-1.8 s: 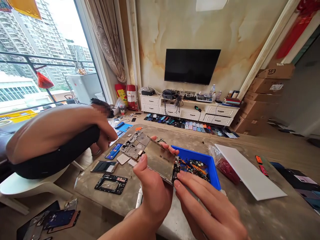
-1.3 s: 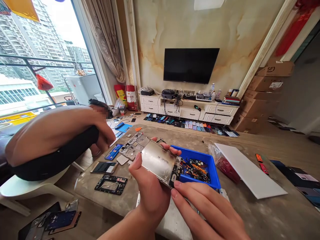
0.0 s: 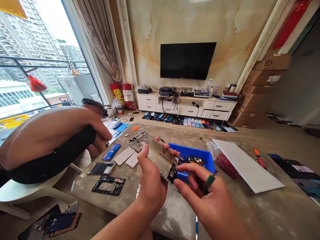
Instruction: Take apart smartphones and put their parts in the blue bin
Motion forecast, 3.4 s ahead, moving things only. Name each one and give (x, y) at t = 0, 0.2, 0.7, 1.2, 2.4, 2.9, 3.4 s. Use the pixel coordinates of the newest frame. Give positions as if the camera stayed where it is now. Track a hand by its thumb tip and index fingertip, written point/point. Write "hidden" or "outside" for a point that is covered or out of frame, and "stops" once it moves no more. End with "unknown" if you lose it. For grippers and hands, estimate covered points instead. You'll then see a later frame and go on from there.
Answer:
smartphone body with metal midframe: (157, 155) (158, 156) (161, 157) hidden hidden hidden (165, 156)
green pry tool: (209, 183) (207, 185) (210, 207) (198, 231) (182, 167) (183, 168) (193, 172)
left hand: (147, 145)/(161, 140) (151, 146)/(162, 141) (154, 145)/(166, 145) unknown
right hand: (178, 179)/(177, 172) (174, 183)/(174, 174) (181, 187)/(176, 180) (181, 192)/(174, 185) (177, 171)/(176, 178) (178, 170)/(179, 179) (175, 175)/(174, 173)

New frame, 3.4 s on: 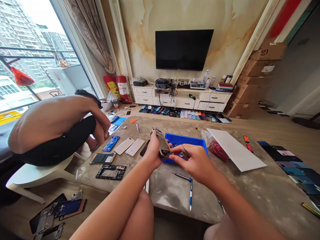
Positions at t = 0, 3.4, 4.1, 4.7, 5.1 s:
smartphone body with metal midframe: (162, 143) (153, 144) (154, 142) (158, 144) (160, 146)
green pry tool: (186, 153) hidden (212, 167) (216, 171) (218, 160)
black phone speaker module: (166, 153) (161, 153) (164, 157) (168, 157) (169, 147)
left hand: (156, 131)/(168, 138) (149, 134)/(155, 131) (152, 136)/(160, 124) (157, 142)/(166, 128) (160, 138)/(165, 127)

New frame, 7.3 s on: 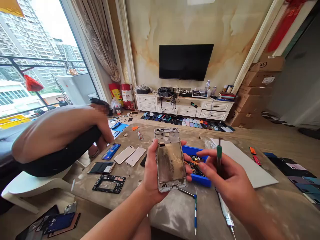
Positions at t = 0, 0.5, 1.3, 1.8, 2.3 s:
smartphone body with metal midframe: (170, 160) (179, 164) stops
green pry tool: (219, 159) (206, 160) (202, 161) (201, 161) (230, 164)
left hand: (157, 139)/(185, 141) (159, 142)/(200, 156) (160, 142)/(199, 163) (162, 142)/(196, 151) (161, 142)/(195, 148)
right hand: (200, 162)/(198, 156) (180, 174)/(194, 149) (180, 178)/(187, 151) (183, 173)/(187, 154) (220, 161)/(212, 183)

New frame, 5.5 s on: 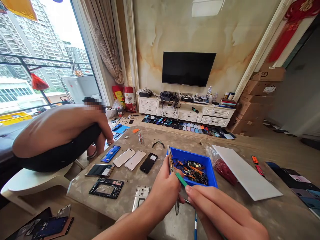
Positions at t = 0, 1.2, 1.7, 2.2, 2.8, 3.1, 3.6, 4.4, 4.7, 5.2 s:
smartphone body with metal midframe: (173, 175) (173, 171) (180, 166) (180, 169) (181, 176) (184, 179) (183, 177) (178, 175) stops
green pry tool: (184, 183) (230, 174) (206, 178) (208, 177) (206, 180) (209, 180) (209, 181) (214, 176) (217, 177) (218, 155)
left hand: (185, 171)/(182, 160) (182, 170)/(172, 149) (185, 176)/(170, 145) (179, 176)/(170, 143) (191, 179)/(176, 153) (198, 179)/(186, 155) (196, 177)/(185, 155) (190, 174)/(183, 158) (191, 175)/(183, 156) (185, 161)/(185, 165)
right hand: (199, 205)/(185, 196) (223, 168)/(214, 178) (186, 178)/(185, 177) (187, 178)/(186, 183) (193, 180)/(191, 187) (192, 177)/(188, 183) (197, 175)/(194, 184) (198, 175)/(197, 182) (200, 177)/(199, 184) (204, 155)/(203, 159)

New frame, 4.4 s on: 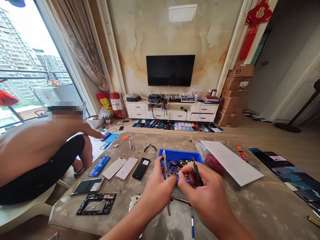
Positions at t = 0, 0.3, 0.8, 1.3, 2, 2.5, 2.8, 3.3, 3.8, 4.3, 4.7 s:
smartphone body with metal midframe: (166, 177) (166, 177) (165, 175) (165, 173) (163, 175) (161, 172) (160, 172) (130, 162) (114, 178) (101, 188) (105, 187)
green pry tool: (197, 173) (199, 173) (203, 151) (194, 156) (197, 156) (199, 152) (194, 152) (179, 177) (157, 212) (147, 214) (150, 184)
gold phone back cover with white interior: (134, 203) (134, 203) (134, 203) (134, 203) (134, 203) (134, 203) (134, 203) (134, 203) (134, 203) (136, 223) (137, 212)
left hand: (177, 174)/(171, 159) (177, 175)/(170, 158) (170, 163)/(173, 167) (152, 150)/(182, 165) (149, 153)/(179, 167) (148, 151)/(177, 164) (147, 152)/(176, 165) (115, 151)/(137, 147) (100, 165)/(124, 166) (87, 176)/(112, 175) (89, 172)/(121, 174)
right hand: (183, 174)/(183, 181) (185, 176)/(185, 183) (190, 153)/(190, 157) (185, 158)/(187, 159) (187, 156)/(188, 157) (189, 153)/(190, 154) (184, 154)/(185, 156) (174, 182)/(177, 183) (154, 224)/(158, 220) (148, 227)/(151, 219) (146, 193)/(151, 193)

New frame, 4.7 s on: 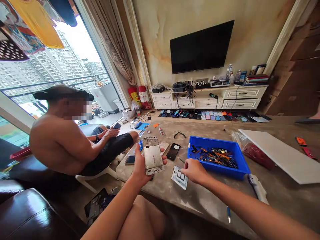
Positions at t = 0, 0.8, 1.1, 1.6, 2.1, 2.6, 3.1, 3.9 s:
smartphone body with metal midframe: (153, 157) (193, 162) (195, 161) (198, 156) (205, 149) (214, 154) (209, 163) (217, 148)
green pry tool: (183, 162) (240, 146) (215, 174) (207, 184) (226, 141) (225, 146) (229, 140) (243, 126)
gold phone back cover with white interior: (179, 177) (226, 135) (271, 122) (251, 137) (225, 139) (245, 140) hidden hidden
left hand: (141, 145)/(162, 149) (188, 144)/(206, 156) (193, 143)/(209, 151) (189, 139)/(209, 151) (208, 148)/(202, 140) (219, 163)/(204, 140) (205, 143)/(207, 144) (215, 157)/(208, 177)
right hand: (181, 169)/(184, 169) (224, 142)/(221, 142) (214, 160)/(205, 158) (198, 170)/(197, 162) (212, 143)/(207, 138) (218, 158)/(208, 139) (215, 145)/(214, 150) (228, 128)/(229, 140)

